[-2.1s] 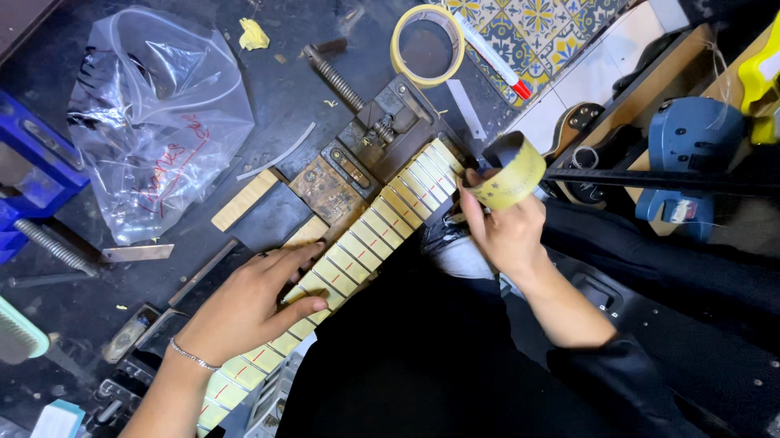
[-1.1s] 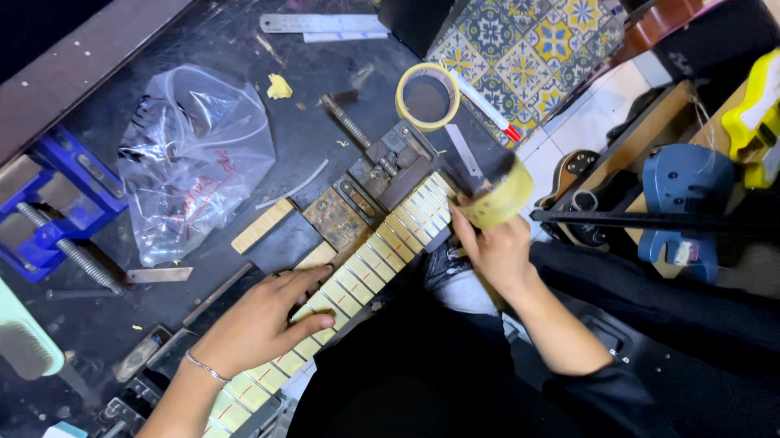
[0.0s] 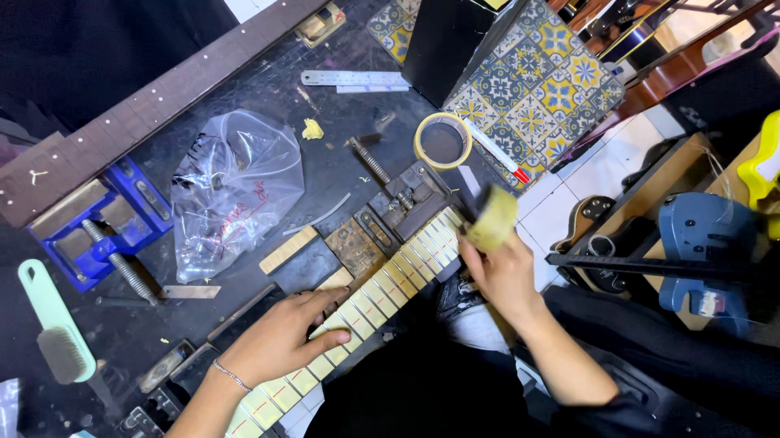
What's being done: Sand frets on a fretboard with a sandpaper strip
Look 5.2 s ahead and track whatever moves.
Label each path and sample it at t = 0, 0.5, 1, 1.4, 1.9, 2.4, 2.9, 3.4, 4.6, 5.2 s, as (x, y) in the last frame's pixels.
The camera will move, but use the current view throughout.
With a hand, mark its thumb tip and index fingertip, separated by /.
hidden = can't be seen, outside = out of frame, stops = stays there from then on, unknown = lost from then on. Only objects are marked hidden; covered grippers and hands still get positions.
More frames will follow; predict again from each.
yellow-backed sandpaper strip: (490, 218) (463, 198) (467, 194) (471, 199) (469, 199) (474, 201) (481, 208) (483, 213) (465, 200) (482, 215)
right hand: (461, 236)/(463, 229) (451, 222)/(457, 231) (448, 222)/(452, 225) (447, 218)/(453, 220) (447, 217)/(454, 218) (448, 221)/(456, 222) (454, 225)/(459, 222) (458, 227)/(461, 224) (451, 227)/(455, 221) (458, 232)/(462, 226)

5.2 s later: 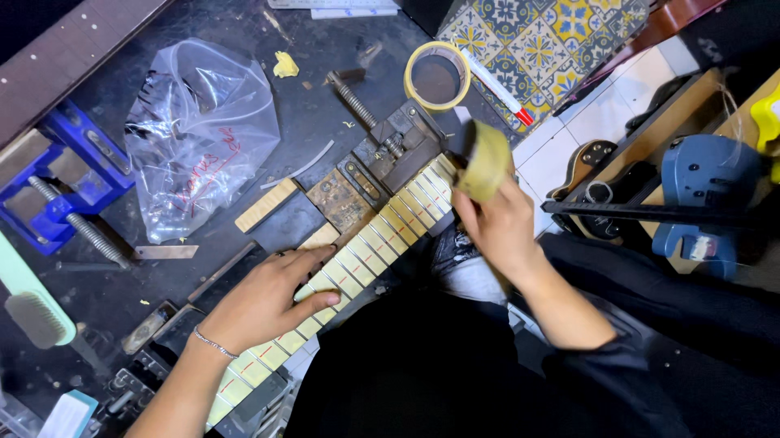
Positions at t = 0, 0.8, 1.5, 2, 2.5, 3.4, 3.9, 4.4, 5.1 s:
yellow-backed sandpaper strip: (481, 162) (486, 170) (453, 129) (456, 135) (538, 190) (475, 143) (456, 125) (525, 187) (519, 189)
right hand: (455, 181)/(459, 174) (452, 186)/(459, 181) (438, 165)/(446, 161) (442, 169)/(449, 168) (478, 201)/(481, 193) (447, 171)/(451, 172) (437, 162)/(444, 166) (472, 208)/(472, 199) (467, 198)/(471, 195)

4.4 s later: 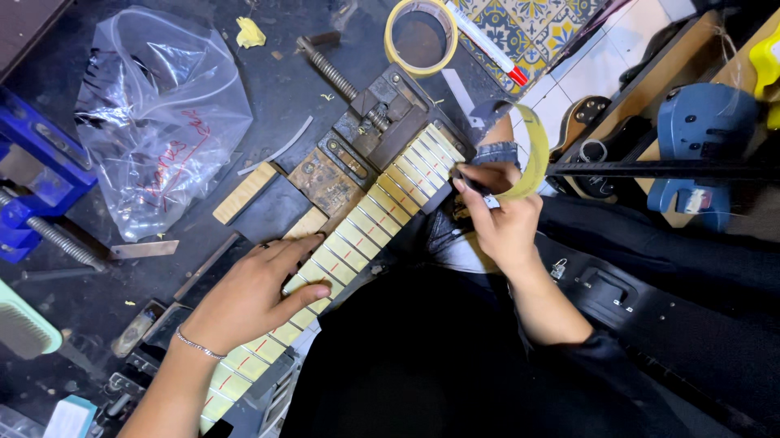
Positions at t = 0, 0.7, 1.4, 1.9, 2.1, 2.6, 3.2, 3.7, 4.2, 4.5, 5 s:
yellow-backed sandpaper strip: (519, 156) (513, 158) (494, 138) (507, 150) (486, 134) (499, 149) (459, 97) (492, 144) (501, 154) (477, 125) (517, 156)
right hand: (463, 182)/(463, 172) (457, 171)/(461, 167) (455, 163)/(457, 158) (454, 162)/(456, 157) (448, 158)/(448, 154) (447, 163)/(450, 153) (426, 141)/(436, 130) (446, 167)/(453, 158) (451, 168)/(455, 158) (439, 157)/(450, 148) (461, 169)/(466, 162)

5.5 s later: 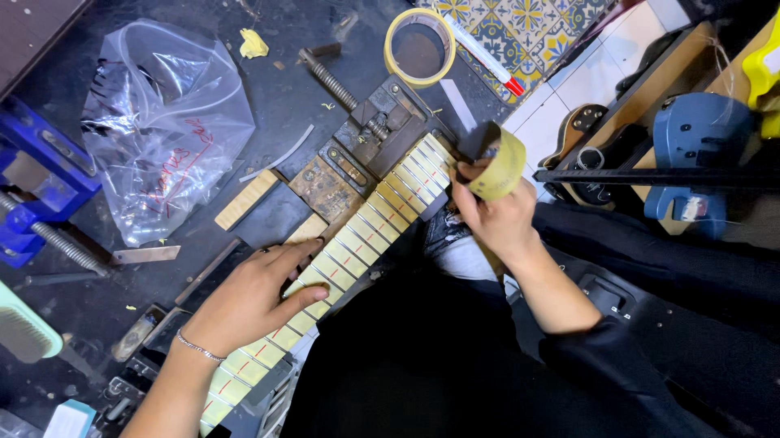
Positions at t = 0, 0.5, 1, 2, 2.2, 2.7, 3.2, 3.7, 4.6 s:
yellow-backed sandpaper strip: (495, 163) (505, 166) (500, 170) (489, 157) (479, 138) (518, 163) (454, 122) (468, 135) (526, 247)
left hand: (328, 290)/(323, 241) (331, 291)/(324, 243) (330, 292)/(323, 243) (326, 295)/(320, 245) (325, 296)/(321, 246) (327, 293)/(322, 244) (328, 292)/(324, 243) (333, 291)/(323, 243) (405, 346)/(397, 300)
right hand: (455, 174)/(459, 169) (458, 176)/(461, 170) (456, 175)/(457, 169) (450, 166)/(451, 159) (454, 167)/(455, 169) (465, 184)/(468, 175) (433, 149)/(440, 151) (433, 162)/(442, 155) (475, 264)/(476, 257)

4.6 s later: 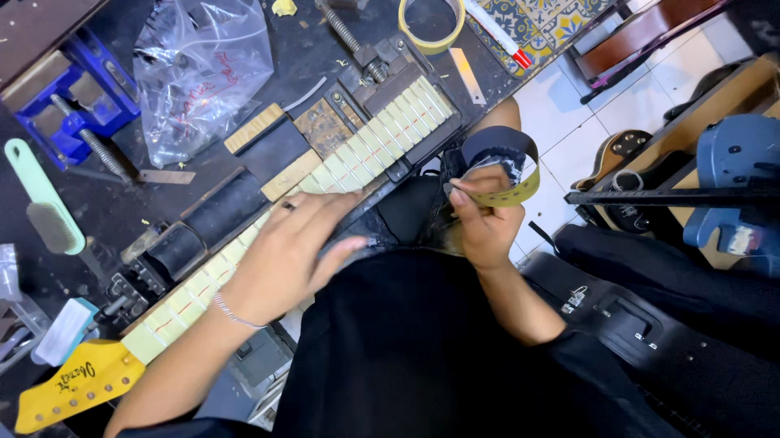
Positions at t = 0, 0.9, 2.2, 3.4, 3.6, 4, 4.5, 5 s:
yellow-backed sandpaper strip: (503, 176) (465, 253) (469, 283) (487, 252) (491, 241) (471, 227) (468, 234) (462, 203)
left hand: (365, 245)/(362, 198) (398, 262)/(397, 237) (412, 266)/(401, 239) (421, 263)/(402, 226) (417, 257)/(396, 218) (414, 257)/(425, 264) (413, 247)/(411, 223) (415, 226)/(424, 211)
right hand: (451, 191)/(454, 186) (394, 272)/(405, 236) (400, 275)/(411, 245) (434, 241)/(433, 237) (435, 225)/(435, 233) (437, 216)/(438, 221) (431, 230)/(438, 188) (455, 212)/(436, 149)

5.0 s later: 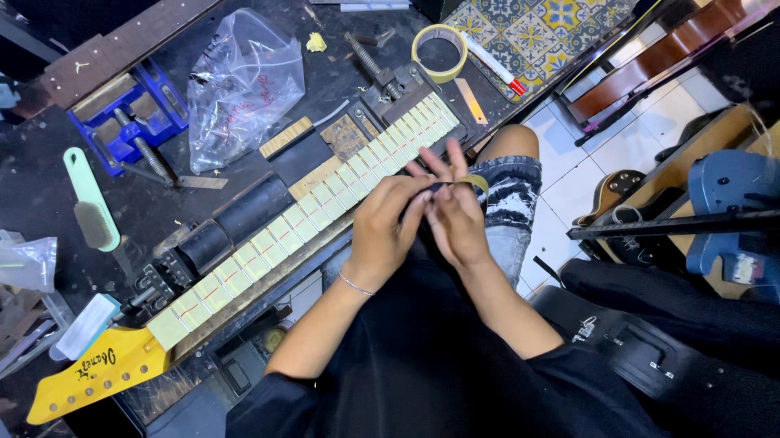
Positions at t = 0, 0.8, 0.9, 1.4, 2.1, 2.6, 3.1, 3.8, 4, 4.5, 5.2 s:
yellow-backed sandpaper strip: (468, 185) (505, 182) (505, 181) (526, 204) (515, 155) (487, 145) (464, 136) (440, 125) (454, 132) (453, 116) (442, 149)
left hand: (428, 193)/(435, 178) (460, 203)/(462, 189) (462, 201)/(463, 187) (462, 211)/(444, 189) (380, 161)/(369, 146) (306, 170)/(306, 161) (302, 159)/(304, 151) (304, 167)/(302, 157) stops
right hand: (462, 187)/(443, 142) (461, 189)/(452, 188) (463, 188)/(453, 188) (468, 205)/(468, 193) (456, 134)/(464, 129) (450, 121)/(451, 110) (443, 108)/(442, 101) (430, 91)/(432, 86) (431, 96)/(430, 96) (421, 85)/(425, 90) (442, 118)/(450, 113)

